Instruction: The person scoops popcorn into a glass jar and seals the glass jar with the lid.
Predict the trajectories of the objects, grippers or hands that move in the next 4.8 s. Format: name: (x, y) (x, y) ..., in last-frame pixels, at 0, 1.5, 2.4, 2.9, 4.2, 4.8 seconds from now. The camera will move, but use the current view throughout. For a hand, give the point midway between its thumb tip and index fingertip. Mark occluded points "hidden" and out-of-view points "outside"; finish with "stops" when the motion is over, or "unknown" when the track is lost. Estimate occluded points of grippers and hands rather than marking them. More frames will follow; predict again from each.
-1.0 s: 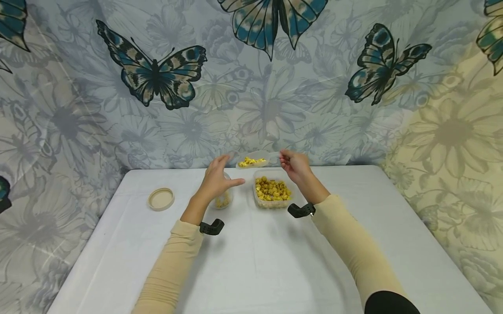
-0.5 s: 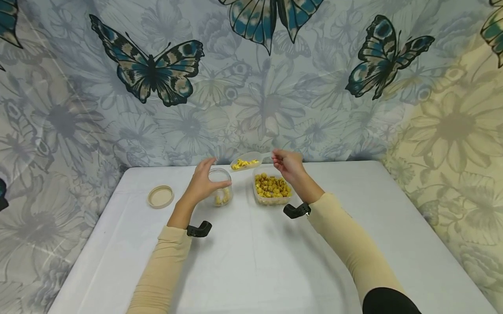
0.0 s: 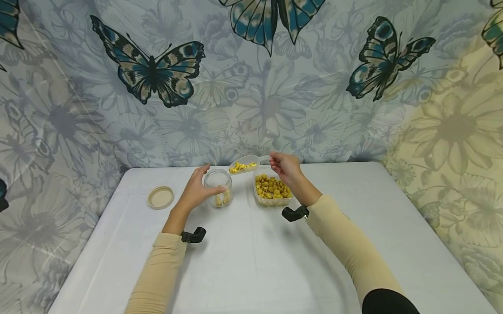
right hand: (277, 153) (268, 141) (270, 144) (271, 144) (272, 143) (275, 140)

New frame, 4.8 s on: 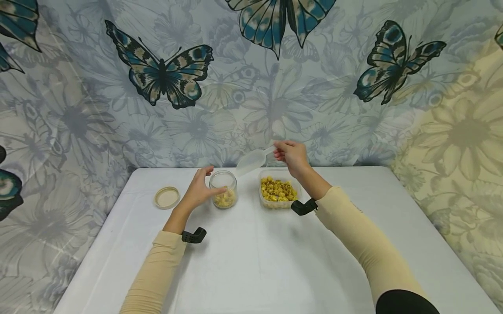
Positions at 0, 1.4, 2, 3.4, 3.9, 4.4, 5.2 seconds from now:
clear plastic scoop: (253, 160) (279, 161) (290, 165) (297, 173) (295, 180) (290, 187) (286, 188)
left hand: (226, 177) (261, 174) (268, 180) (273, 189) stops
right hand: (281, 142) (306, 142) (315, 147) (306, 155) (307, 166) (313, 175) (313, 178)

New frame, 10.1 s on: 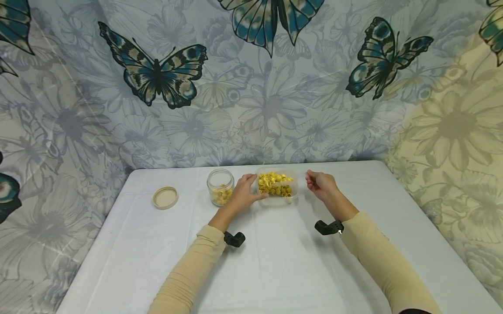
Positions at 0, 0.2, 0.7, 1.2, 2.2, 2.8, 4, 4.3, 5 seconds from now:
clear plastic scoop: (282, 178) (281, 176) (278, 172) (272, 169) (256, 167) (249, 167) (243, 167) (241, 166) (240, 161)
left hand: (269, 184) (269, 181) (266, 175) (258, 170) (232, 172) (225, 178) stops
right hand: (315, 171) (314, 169) (311, 164) (306, 161) (288, 159) (282, 160) (272, 154) (269, 149) (264, 143)

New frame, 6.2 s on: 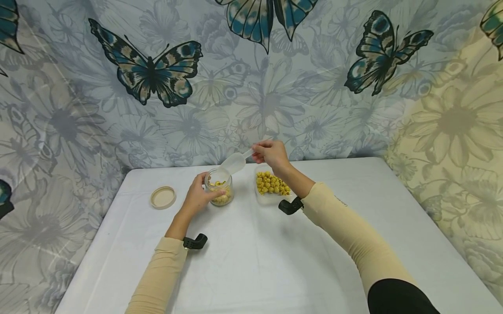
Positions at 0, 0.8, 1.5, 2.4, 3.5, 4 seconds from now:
clear plastic scoop: (235, 162) (238, 162) (244, 158) (266, 152) (284, 157) (289, 162)
right hand: (259, 146) (263, 145) (273, 143) (296, 135) (308, 140) (308, 144)

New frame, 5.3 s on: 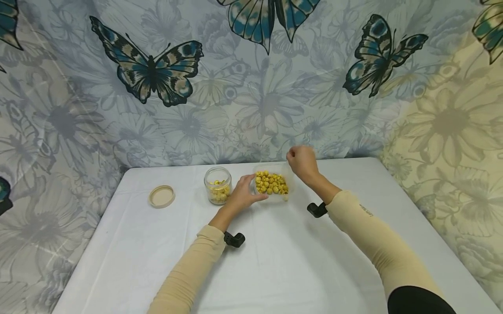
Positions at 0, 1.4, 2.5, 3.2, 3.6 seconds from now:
clear plastic scoop: (289, 174) (279, 181) (282, 179) (278, 185) (279, 184)
right hand: (298, 158) (300, 168) (304, 164) (303, 177) (305, 176)

